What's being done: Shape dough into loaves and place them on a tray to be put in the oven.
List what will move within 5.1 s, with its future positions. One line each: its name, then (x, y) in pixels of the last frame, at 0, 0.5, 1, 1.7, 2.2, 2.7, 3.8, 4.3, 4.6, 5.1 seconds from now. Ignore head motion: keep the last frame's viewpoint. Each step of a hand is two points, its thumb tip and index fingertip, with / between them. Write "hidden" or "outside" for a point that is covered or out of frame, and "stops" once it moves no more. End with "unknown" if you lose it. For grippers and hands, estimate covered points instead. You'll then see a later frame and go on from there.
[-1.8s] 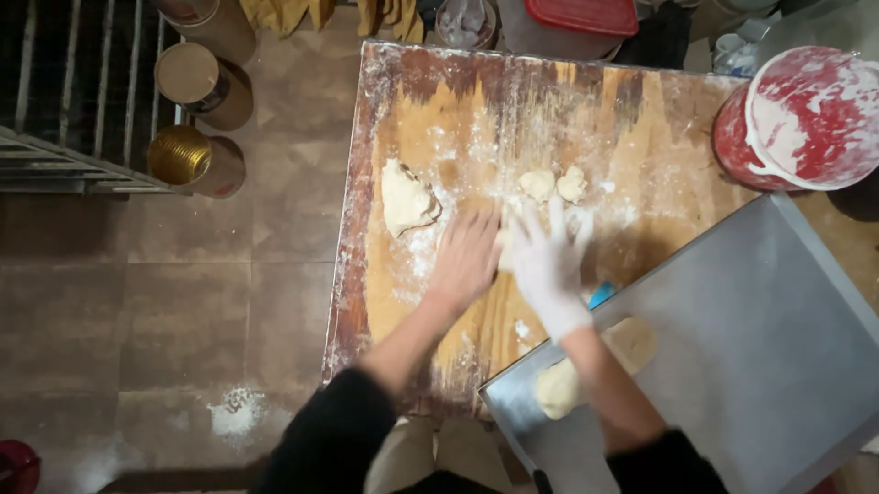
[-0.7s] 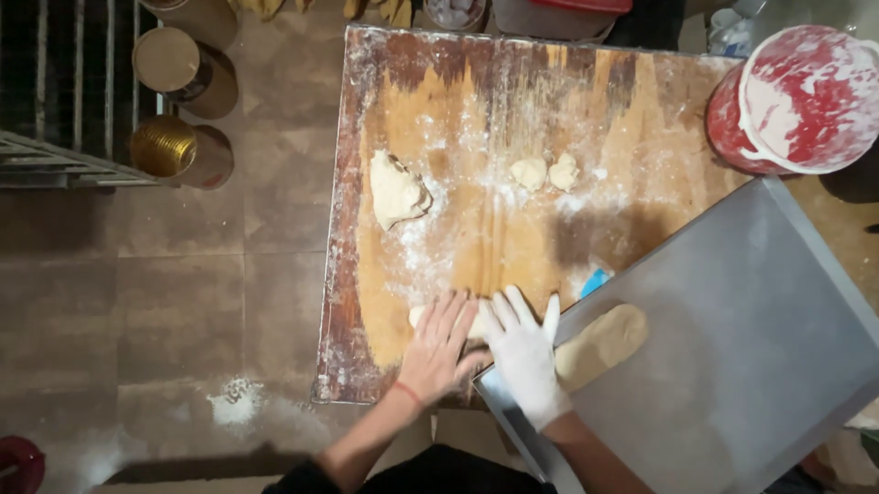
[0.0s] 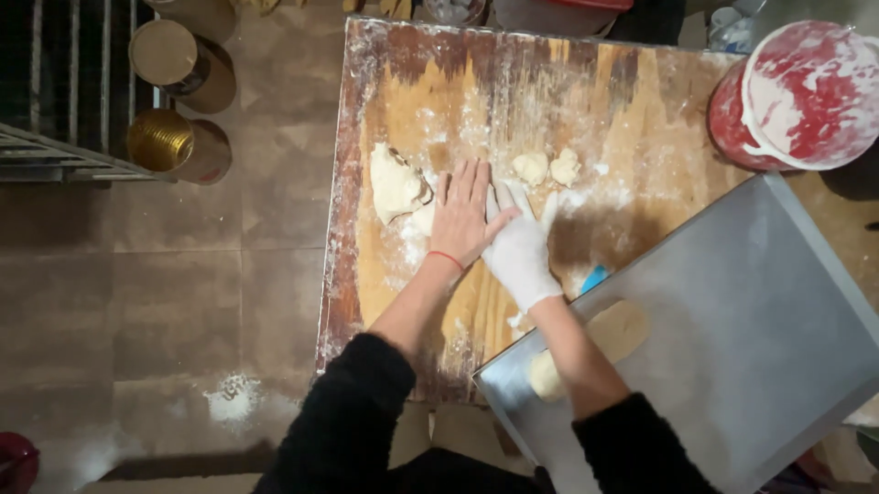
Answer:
long dough loaf: (474, 226) (470, 272) (480, 271) (465, 260) (476, 226) (463, 293) (457, 267) (444, 261) stops
large dough lump: (397, 184) (404, 185) (460, 114) stops
left hand: (517, 221)/(481, 171) (442, 228)/(407, 175) (505, 206)/(484, 148) (496, 312)/(471, 262) (474, 177)/(457, 157) (488, 375)/(465, 307) (474, 320)/(448, 255) (359, 274)/(370, 265) (326, 281)/(341, 279) (343, 268)/(361, 265)
right hand: (480, 233)/(491, 193) (488, 306)/(499, 273) (485, 298)/(503, 258) (486, 289)/(482, 269) (482, 196)/(494, 177) (471, 344)/(480, 302) (459, 318)/(468, 256) (411, 305)/(442, 239) (384, 322)/(406, 249) (375, 328)/(394, 253)

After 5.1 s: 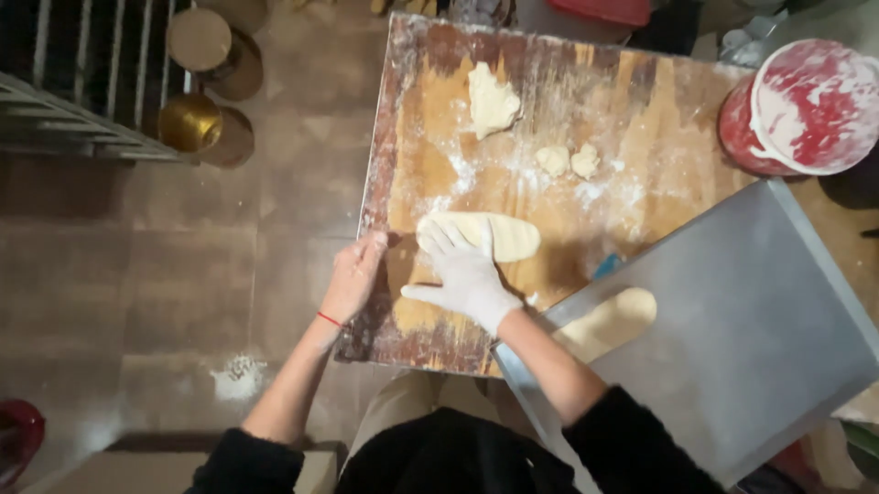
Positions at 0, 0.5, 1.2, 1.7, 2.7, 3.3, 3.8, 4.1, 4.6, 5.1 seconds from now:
left hand: (382, 236)/(395, 237) (404, 240)/(418, 239) (398, 254)/(411, 255) (383, 250)/(399, 251) (529, 330)/(518, 340) (537, 331)/(517, 314) (540, 376)/(525, 370) (503, 346)/(492, 343) (471, 277)/(469, 229) (470, 283)/(461, 232)
right hand: (407, 294)/(426, 228) (456, 283)/(490, 225) (439, 282)/(473, 219) (415, 279)/(437, 211) (486, 221)/(533, 175) (568, 197)/(536, 170) (573, 196)/(538, 166) (443, 264)/(452, 217) (469, 285)/(489, 230) (486, 276)/(518, 227)

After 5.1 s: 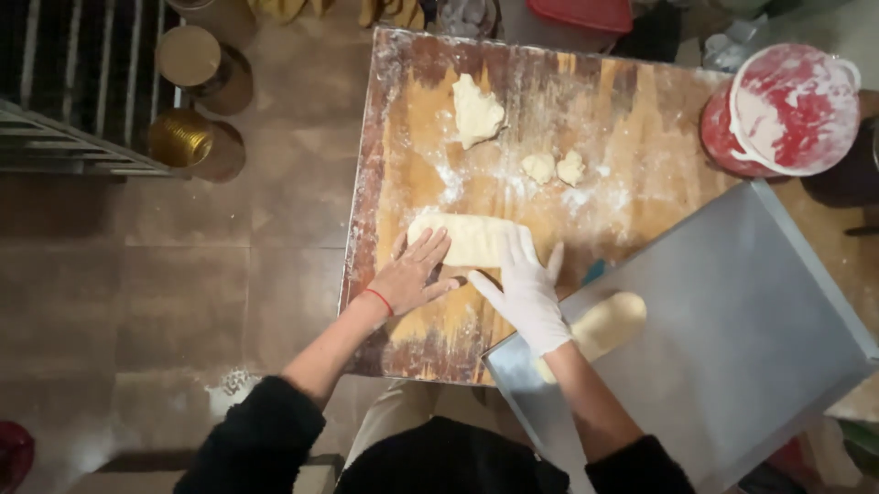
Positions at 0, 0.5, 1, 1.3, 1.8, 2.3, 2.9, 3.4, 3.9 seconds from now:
long dough loaf: (471, 240) (476, 236) (518, 254) (504, 264) (682, 266) (707, 246) (704, 251) (689, 250) (695, 247)
left hand: (455, 281)/(445, 231) (447, 243)/(430, 225) (513, 253)/(515, 231) (451, 260)/(466, 229) (626, 283)/(626, 260) (654, 286)/(641, 266) (700, 231)/(688, 229) (737, 203)/(722, 202) (714, 198)/(713, 206)
right hand: (470, 274)/(499, 224) (515, 249)/(540, 218) (482, 259)/(480, 237) (570, 270)/(567, 260) (735, 245)/(723, 237) (735, 222)/(727, 214) (745, 281)/(739, 268) (777, 251)/(754, 243) (772, 261)/(742, 240)

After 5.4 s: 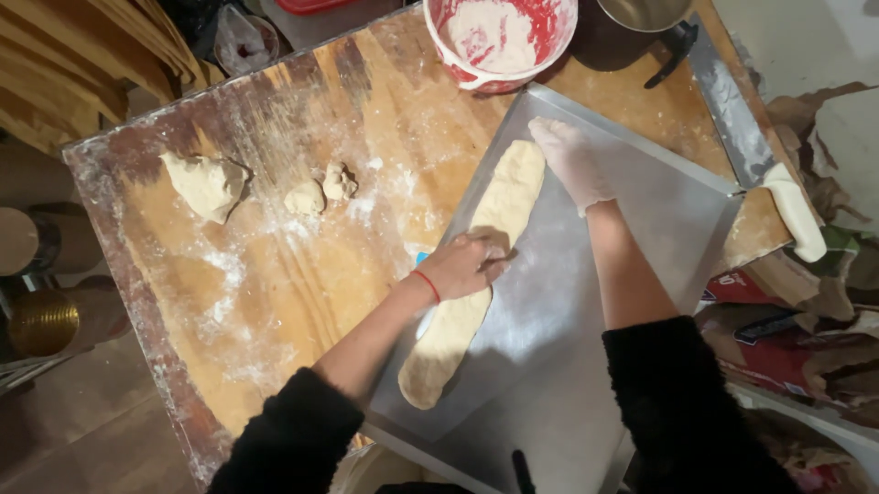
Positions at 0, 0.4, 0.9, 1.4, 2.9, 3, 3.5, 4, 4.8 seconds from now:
large dough lump: (206, 185) (206, 185) (206, 185) (206, 185) (206, 185) (206, 185) (210, 176) (248, 326) (238, 353)
left hand: (505, 265)/(505, 260) (496, 208)/(499, 186) (488, 142)/(511, 141) (515, 248)/(518, 211) (393, 340)/(386, 284) (374, 326)/(366, 275) (239, 182)/(206, 156) (225, 325)/(236, 285) (210, 330)/(229, 331)
right hand: (537, 133)/(535, 122) (563, 159)/(563, 137) (585, 193)/(564, 168) (537, 173)/(550, 133) (483, 299)/(479, 241) (477, 296)/(471, 241) (336, 301)/(315, 260) (253, 291)/(249, 276) (235, 329)/(238, 313)

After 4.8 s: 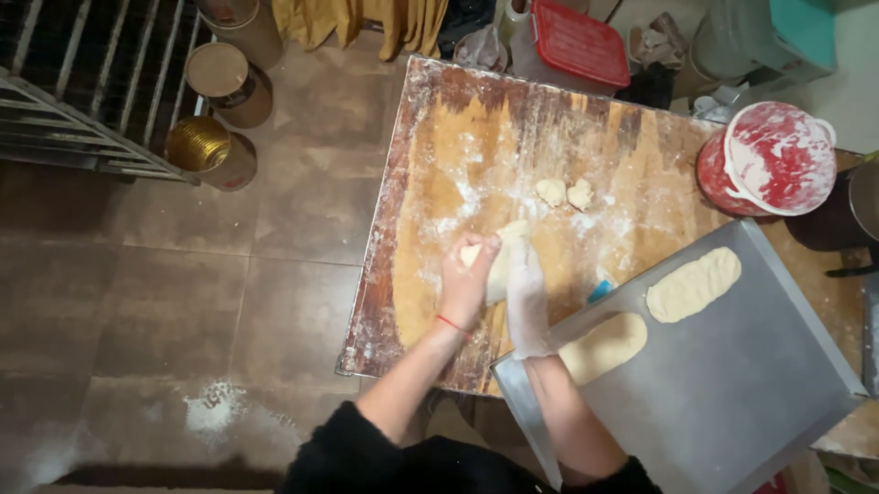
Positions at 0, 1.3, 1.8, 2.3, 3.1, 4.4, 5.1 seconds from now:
large dough lump: (496, 261) (511, 252) (458, 243) (429, 289) (423, 288) (484, 236) (491, 199)
left hand: (488, 233)/(484, 242) (501, 237)/(497, 231) (432, 215)/(469, 211) (392, 258)/(426, 265) (394, 256)/(430, 261) (463, 222)/(462, 220) (473, 168)/(480, 168)
right hand: (518, 244)/(501, 234) (543, 241)/(527, 229) (709, 167)/(725, 147) (714, 162)/(722, 148) (738, 158)/(737, 144) (496, 258)/(489, 236) (510, 182)/(510, 176)

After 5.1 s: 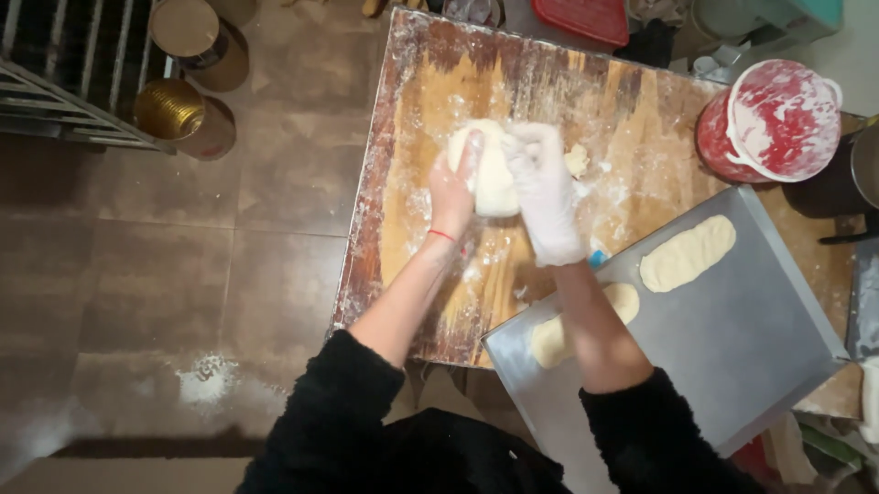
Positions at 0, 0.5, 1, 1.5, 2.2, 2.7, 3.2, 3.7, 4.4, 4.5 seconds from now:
large dough lump: (489, 169) (497, 180) (488, 182) (359, 226) (366, 221) (371, 221) (374, 221) (411, 217) (493, 189) (512, 192)
left hand: (470, 135)/(477, 134) (490, 162)/(470, 154) (486, 148)/(475, 149) (314, 189)/(355, 191) (320, 186)/(355, 184) (327, 186)/(363, 185) (331, 187)/(368, 186) (367, 194)/(395, 190) (504, 202)/(476, 162) (507, 186)/(495, 166)
right hand: (510, 150)/(509, 143) (534, 179)/(516, 158) (514, 165)/(499, 152) (474, 252)/(475, 237) (481, 256)/(465, 233) (490, 259)/(476, 242) (450, 351)/(430, 334) (452, 292)/(452, 258) (513, 191)/(512, 177) (526, 175)/(534, 154)

